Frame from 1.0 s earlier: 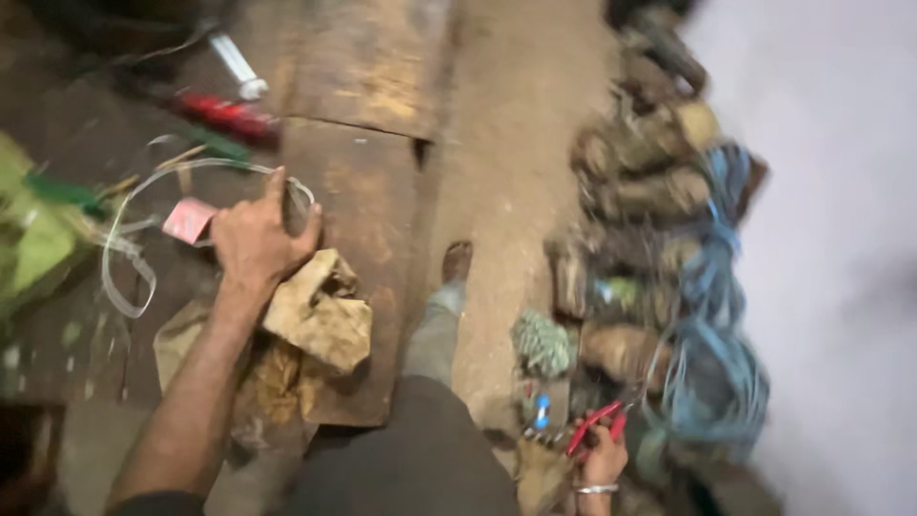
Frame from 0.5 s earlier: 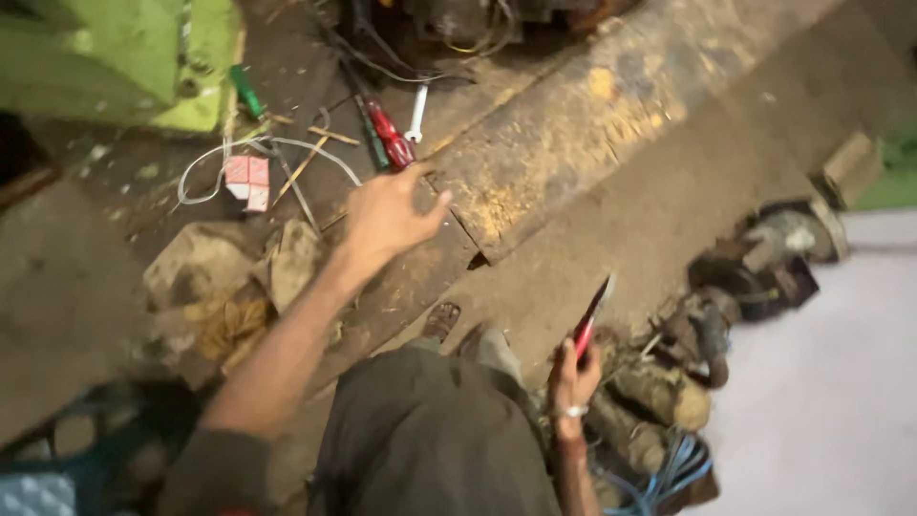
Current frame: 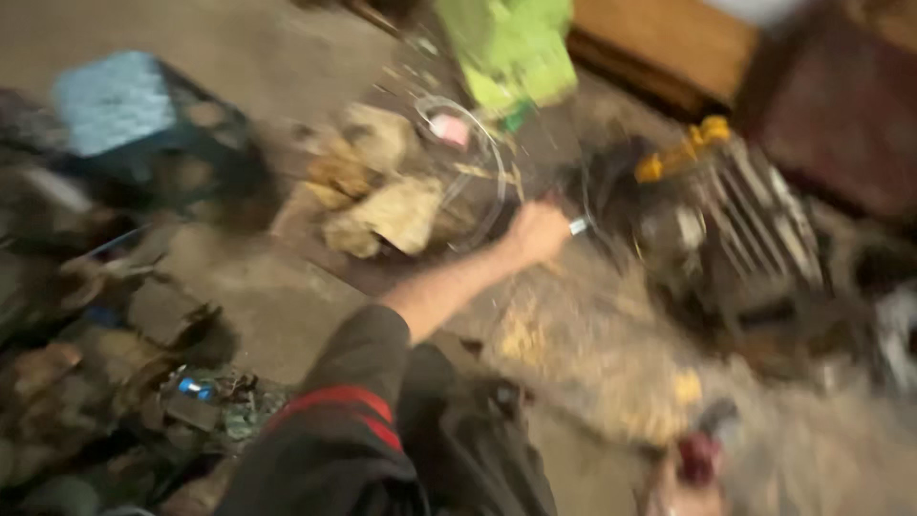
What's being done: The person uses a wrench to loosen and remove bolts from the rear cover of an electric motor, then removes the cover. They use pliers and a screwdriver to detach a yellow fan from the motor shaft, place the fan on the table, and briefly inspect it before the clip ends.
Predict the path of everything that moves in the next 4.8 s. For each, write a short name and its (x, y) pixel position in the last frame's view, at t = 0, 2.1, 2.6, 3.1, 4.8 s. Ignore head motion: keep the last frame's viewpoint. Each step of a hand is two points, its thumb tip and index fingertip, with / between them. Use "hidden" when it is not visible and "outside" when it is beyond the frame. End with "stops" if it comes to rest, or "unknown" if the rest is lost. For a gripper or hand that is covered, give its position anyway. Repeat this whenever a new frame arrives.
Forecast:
red-handled pliers: (702, 447) hidden hidden (727, 443) (618, 361)
ribbed electric pump motor: (752, 244) (752, 244) (745, 269) (759, 279) hidden
yellow plastic fan: (682, 149) (658, 242) (657, 260) (645, 252) hidden
left hand: (553, 237)/(551, 230) (693, 201)/(662, 207) (673, 216)/(653, 229) (587, 281)/(576, 256) unknown

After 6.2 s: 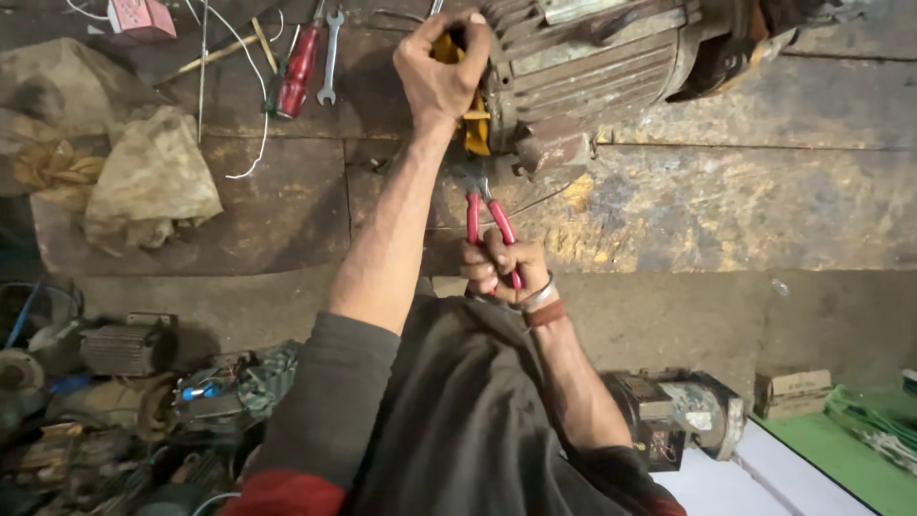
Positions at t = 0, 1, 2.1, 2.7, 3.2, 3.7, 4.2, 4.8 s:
red-handled pliers: (486, 218) (485, 236) (478, 191) (473, 190) (476, 194) (478, 199) (477, 198) (478, 211)
yellow plastic fan: (467, 97) (456, 84) (457, 81) stops
left hand: (478, 17)/(476, 13) outside (470, 1)/outside outside/(463, 7) outside/(460, 8) stops
right hand: (486, 264)/(487, 263) (499, 289)/(474, 260) (465, 241)/(456, 208) (475, 244)/(460, 209) (479, 248)/(455, 220) (472, 242)/(470, 214) (469, 249)/(467, 215) (476, 262)/(465, 229)

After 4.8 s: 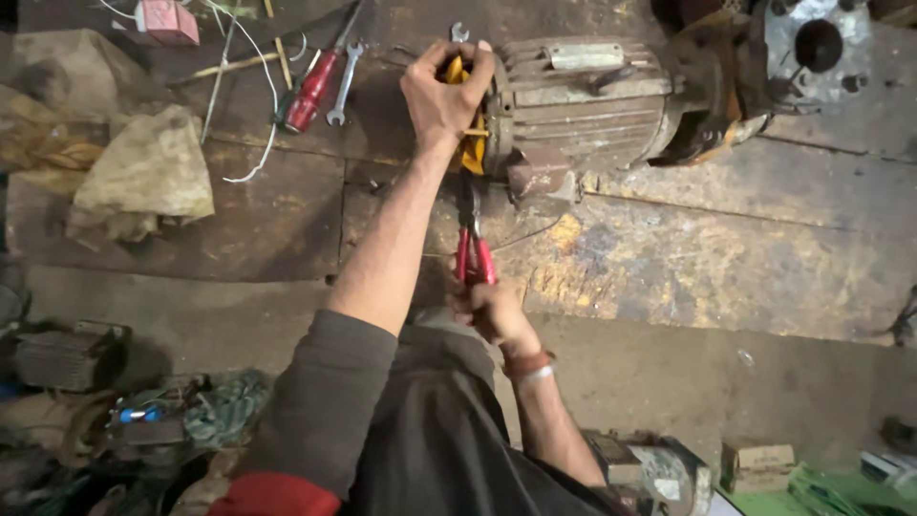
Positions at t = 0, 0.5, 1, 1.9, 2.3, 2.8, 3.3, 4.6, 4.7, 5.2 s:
red-handled pliers: (473, 247) (485, 307) (602, 303) (663, 273) (666, 270) (667, 286) stops
ribbed electric pump motor: (590, 103) (590, 103) (574, 126) (585, 137) (572, 157) stops
yellow plastic fan: (468, 115) (467, 123) (465, 135) (507, 234) (500, 242) (500, 242) (500, 242) (508, 254) (511, 256) (515, 269)
large red-handled screwdriver: (319, 72) (319, 72) (319, 72) (319, 72) (319, 72) (319, 72) (311, 58) (745, 385) (751, 393) (682, 365)
left hand: (485, 42)/(475, 57) (486, 44)/(474, 60) (475, 70)/(451, 71) (510, 204)/(471, 217) (430, 208)/(418, 188) (347, 234)/(345, 212) (330, 237)/(320, 220) (540, 266)/(510, 239) (539, 270)/(511, 243) (521, 284)/(505, 255)
right hand: (466, 296)/(457, 263) (494, 345)/(501, 310) (585, 354)/(607, 326) (645, 294)/(685, 255) (661, 269)/(681, 251) (405, 209)/(392, 170) (308, 115)/(291, 75) outside/(849, 404) outside/(862, 397) (806, 490)/(812, 399)

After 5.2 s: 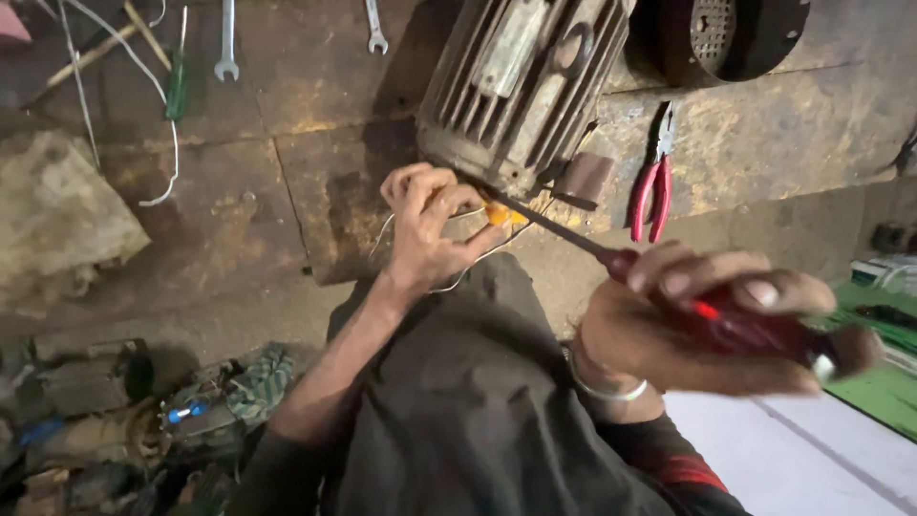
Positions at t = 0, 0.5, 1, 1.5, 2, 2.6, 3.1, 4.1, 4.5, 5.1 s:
yellow plastic fan: (490, 212) (477, 213) (476, 212) (479, 214) (468, 216) stops
large red-handled screwdriver: (681, 298) (680, 316) (624, 269) (646, 207) (654, 239) (637, 205) (635, 158) (654, 257) (647, 193) (647, 146)
left hand: (500, 225)/(475, 202) (487, 243)/(470, 219) (492, 242)/(471, 219) (493, 242)/(471, 217) (522, 244)/(513, 154) (546, 206)/(584, 164) (549, 182)/(576, 160) (519, 232)/(565, 154) (531, 214)/(574, 140) (550, 162)/(568, 65)
right hand: (819, 410)/(822, 315) (786, 433)/(772, 350) (711, 374)/(695, 364) (757, 236)/(677, 259) (755, 298)/(744, 245) outside/(731, 471) outside/(722, 438) (705, 301)/(642, 240) (662, 221)/(607, 190) (625, 115)/(660, 111)

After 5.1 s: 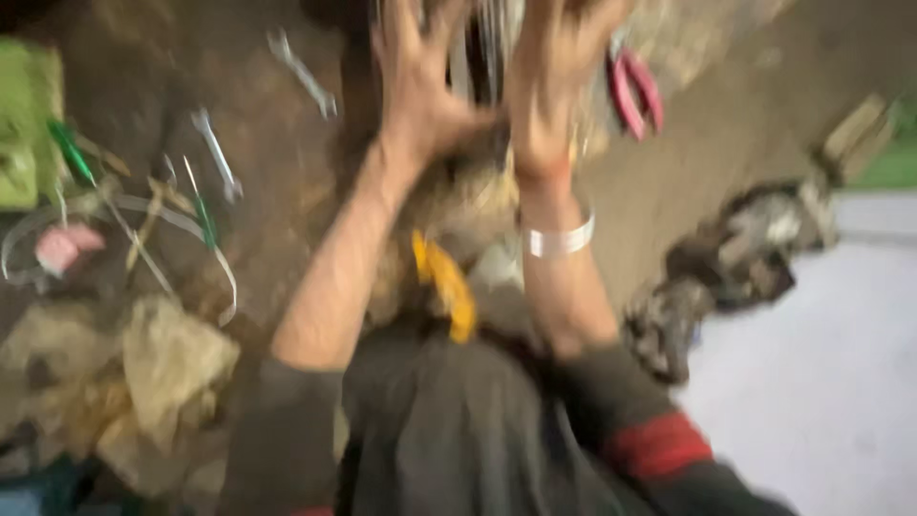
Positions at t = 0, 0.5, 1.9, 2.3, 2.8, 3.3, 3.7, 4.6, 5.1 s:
yellow plastic fan: (444, 284) (444, 284) (261, 336) (257, 335) (257, 335) (257, 335) (257, 335) (276, 297) (387, 231)
large red-handled screwdriver: (576, 22) outside outside stops
small metal split pin: hidden hidden hidden hidden hidden hidden hidden (518, 178) (459, 224)
pair of thin white motor wires: (495, 217) (495, 217) (495, 217) (495, 217) (581, 160) outside (627, 23) stops
left hand: (511, 97)/(473, 6) (506, 91)/(497, 25) (330, 311)/(231, 324) (343, 253)/(302, 253) (490, 134)/(448, 102) (440, 166)/(415, 147) (358, 280)/(337, 284) (231, 391)/(239, 285) (341, 270)/(358, 213)
right hand: (532, 5)/outside (595, 132)/(599, 119) outside (581, 105)/(608, 45) (581, 84)/(587, 56) outside (597, 84)/(612, 64) (537, 187)/(529, 174) (500, 225)/(488, 208)

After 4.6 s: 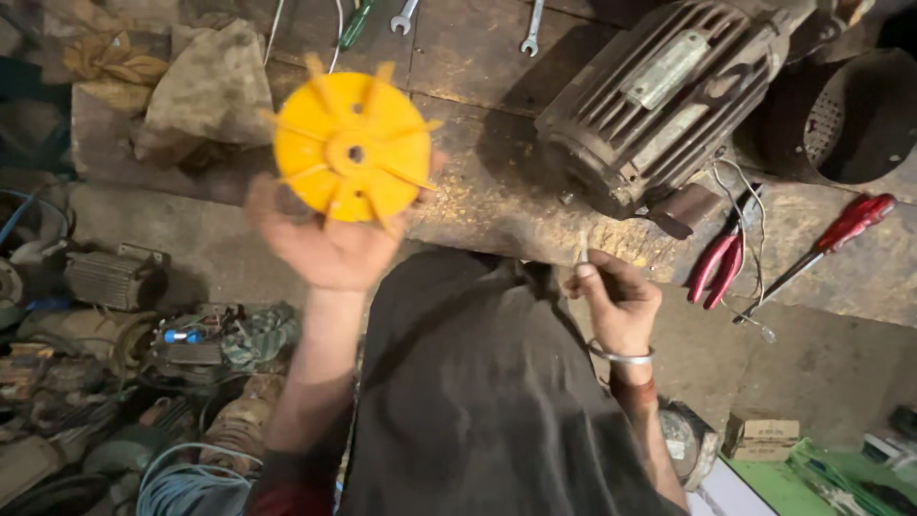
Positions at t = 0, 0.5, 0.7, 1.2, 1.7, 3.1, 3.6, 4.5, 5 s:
yellow plastic fan: (354, 148) (480, 190) (474, 194) (534, 179) (511, 172) (497, 193) (503, 225) (305, 157) (324, 146)
small metal split pin: (583, 249) (567, 248) (584, 265) (557, 233) (535, 228) (534, 235) (522, 264) (324, 185) (336, 179)
left hand: (258, 179)/(344, 111) (432, 183)/(477, 157) (427, 196)/(465, 162) (387, 172)/(534, 154) (457, 201)/(512, 80) (476, 231)/(486, 93) (505, 280)/(488, 136) (288, 162)/(270, 123) (573, 267)/(558, 129)
right hand: (589, 269)/(592, 254) (592, 278)/(596, 258) (614, 300)/(618, 283) (571, 264)/(577, 247) (550, 267)/(557, 249) (549, 266)/(559, 251) (529, 279)/(527, 265) (855, 145)/(837, 129) unknown

